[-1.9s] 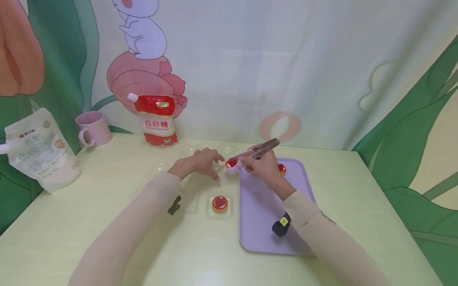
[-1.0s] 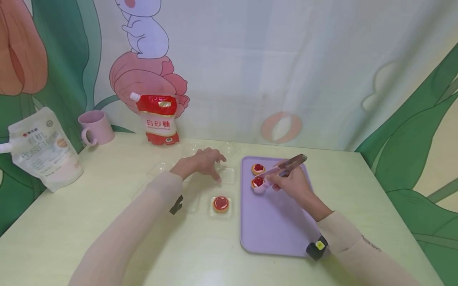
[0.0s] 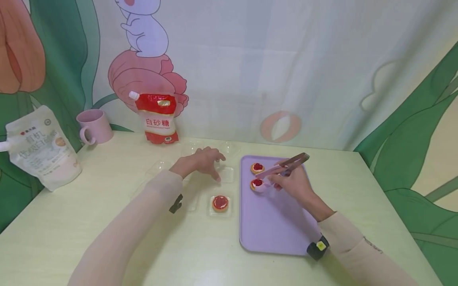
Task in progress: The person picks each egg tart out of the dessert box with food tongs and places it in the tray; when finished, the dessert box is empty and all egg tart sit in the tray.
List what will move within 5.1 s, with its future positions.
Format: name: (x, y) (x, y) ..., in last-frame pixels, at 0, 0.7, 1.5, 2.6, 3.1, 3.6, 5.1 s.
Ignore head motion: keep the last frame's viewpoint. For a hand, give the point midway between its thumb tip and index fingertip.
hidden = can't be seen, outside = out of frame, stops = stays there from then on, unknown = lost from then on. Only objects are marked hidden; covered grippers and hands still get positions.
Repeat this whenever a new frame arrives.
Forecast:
pink-tipped food tongs: (283, 168) (288, 164) (280, 165) (248, 181) (245, 183) (246, 183) (305, 166)
red-topped egg tart: (220, 203) (220, 203) (220, 203) (220, 203) (220, 202) (223, 203) (276, 178)
left hand: (224, 167) (224, 167) (219, 178) (218, 198) stops
right hand: (269, 170) (272, 166) (264, 168) (237, 182) (234, 185) (236, 185) (286, 167)

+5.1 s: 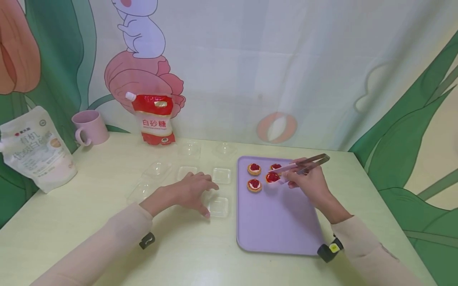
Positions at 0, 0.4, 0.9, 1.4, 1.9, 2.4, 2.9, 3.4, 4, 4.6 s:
pink-tipped food tongs: (301, 166) (304, 171) (303, 173) (306, 171) (328, 163) (350, 172) (348, 178) (342, 178) (334, 188) (336, 192)
right hand: (283, 167) (287, 170) (286, 171) (289, 169) (306, 160) (333, 166) (333, 170) (347, 168) (327, 184) (325, 187)

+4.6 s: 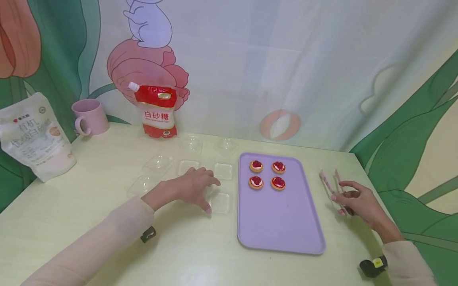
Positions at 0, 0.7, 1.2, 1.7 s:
right hand: (326, 186) (329, 191) (332, 193) (334, 194)

